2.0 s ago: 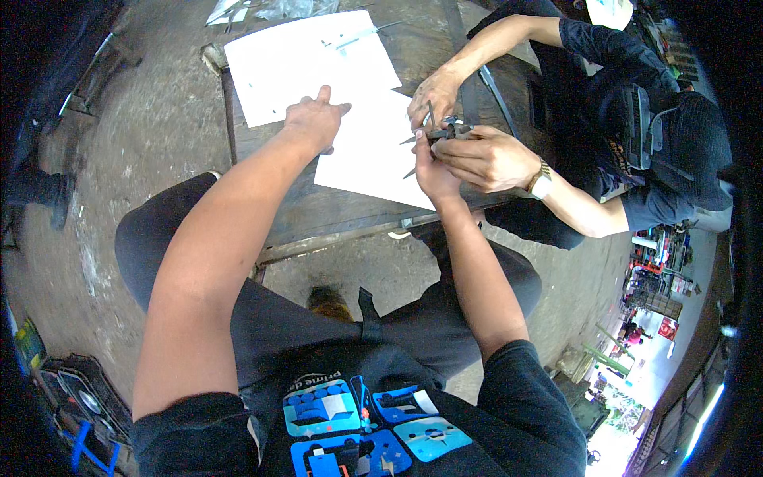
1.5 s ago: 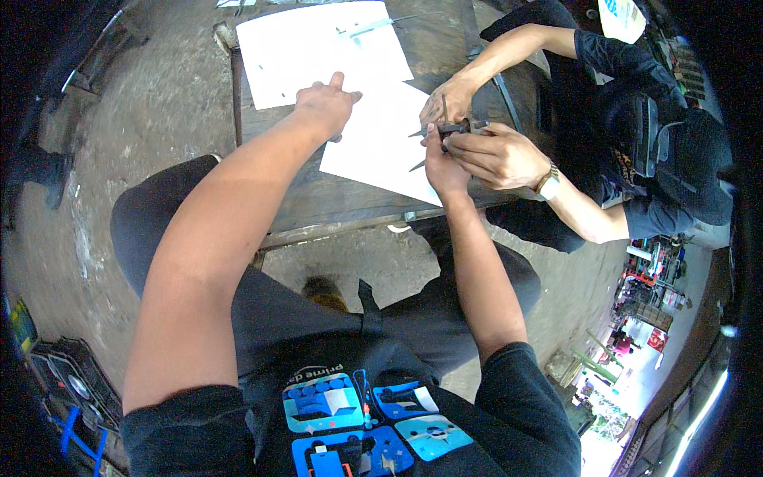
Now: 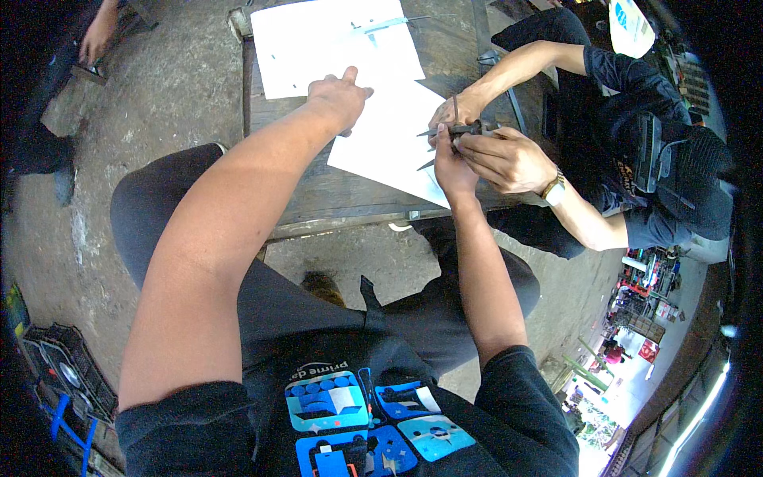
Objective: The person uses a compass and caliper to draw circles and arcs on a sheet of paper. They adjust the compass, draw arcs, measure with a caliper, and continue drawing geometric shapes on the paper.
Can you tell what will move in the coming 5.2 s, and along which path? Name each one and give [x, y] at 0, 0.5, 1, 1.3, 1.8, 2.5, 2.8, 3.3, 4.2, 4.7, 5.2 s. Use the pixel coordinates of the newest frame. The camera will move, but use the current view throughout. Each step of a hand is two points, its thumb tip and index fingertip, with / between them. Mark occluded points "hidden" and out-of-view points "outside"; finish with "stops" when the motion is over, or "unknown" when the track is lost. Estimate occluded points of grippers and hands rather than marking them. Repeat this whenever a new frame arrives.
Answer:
metal drawing compass: [463, 129] [462, 129] [459, 131] [458, 130] [452, 137] [443, 149] [443, 150] [459, 154] [457, 157] [458, 161] [456, 167]
left hand: [342, 130]/[369, 92] [343, 134]/[369, 91] [339, 131]/[365, 94] [341, 131]/[364, 92] [485, 133]/[487, 122] [476, 130]/[477, 126] [473, 131]/[474, 125] [474, 126]/[474, 123] [475, 124]/[473, 118] [473, 124]/[469, 116] [470, 124]/[466, 114]
right hand: [439, 127]/[436, 138] [437, 127]/[440, 132] [436, 130]/[440, 126] [428, 131]/[436, 125] [421, 131]/[439, 108] [458, 132]/[443, 120] [448, 103]/[443, 93] [419, 149]/[425, 129] [407, 167]/[414, 150] [410, 161]/[417, 145] [430, 150]/[427, 140]

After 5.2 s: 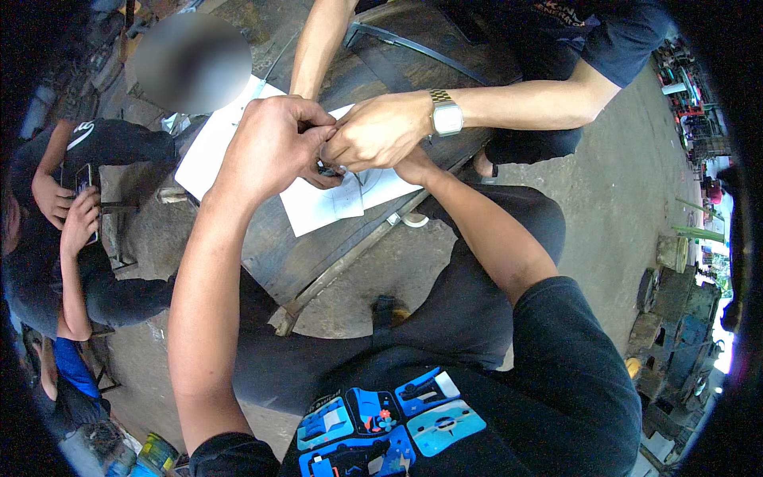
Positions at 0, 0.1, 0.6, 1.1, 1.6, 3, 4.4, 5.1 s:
metal drawing compass: [352, 173] [352, 173] [352, 160] [352, 148] [335, 142] [329, 136] [320, 137] [320, 137]
dark pen: hidden hidden hidden hidden hidden [366, 154] [374, 158] [392, 152]
left hand: [325, 133]/[321, 125] [326, 133]/[322, 125] [367, 142]/[364, 137] [337, 111]/[334, 103] [339, 110]/[338, 102] [348, 110]/[343, 105] [304, 199]/[289, 156] [306, 200]/[291, 156]
right hand: [374, 149]/[374, 138] [374, 148]/[374, 139] [386, 147]/[388, 133] [371, 185]/[387, 161] [340, 183]/[362, 164] [354, 165]/[363, 157] [358, 167]/[362, 162] [373, 159]/[376, 157]

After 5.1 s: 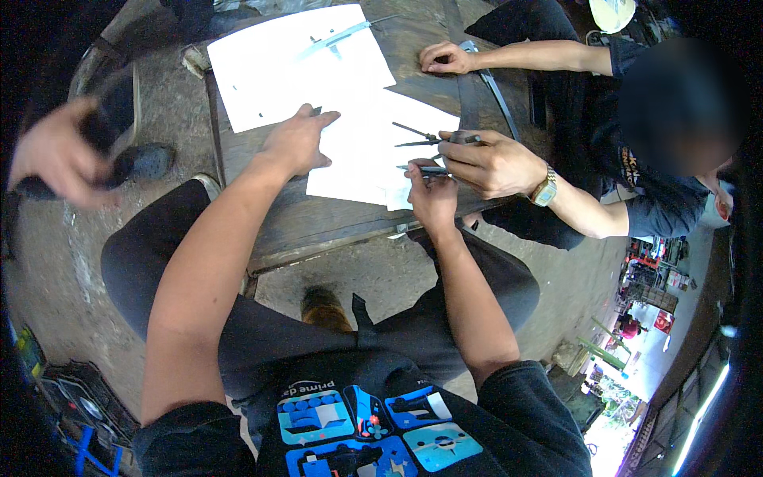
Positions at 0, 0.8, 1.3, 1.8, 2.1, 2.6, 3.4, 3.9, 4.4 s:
dark pen: [428, 171] [426, 169] [424, 167] [412, 166] [415, 166] [427, 167] [427, 164] [423, 165] [412, 162]
right hand: [409, 166]/[409, 165] [412, 167]/[422, 156] [413, 162]/[416, 165] [393, 164]/[393, 168] [396, 163]/[396, 165] [416, 160]/[416, 164] [421, 157]/[423, 151] [406, 162]/[404, 169] [394, 160]/[391, 166]

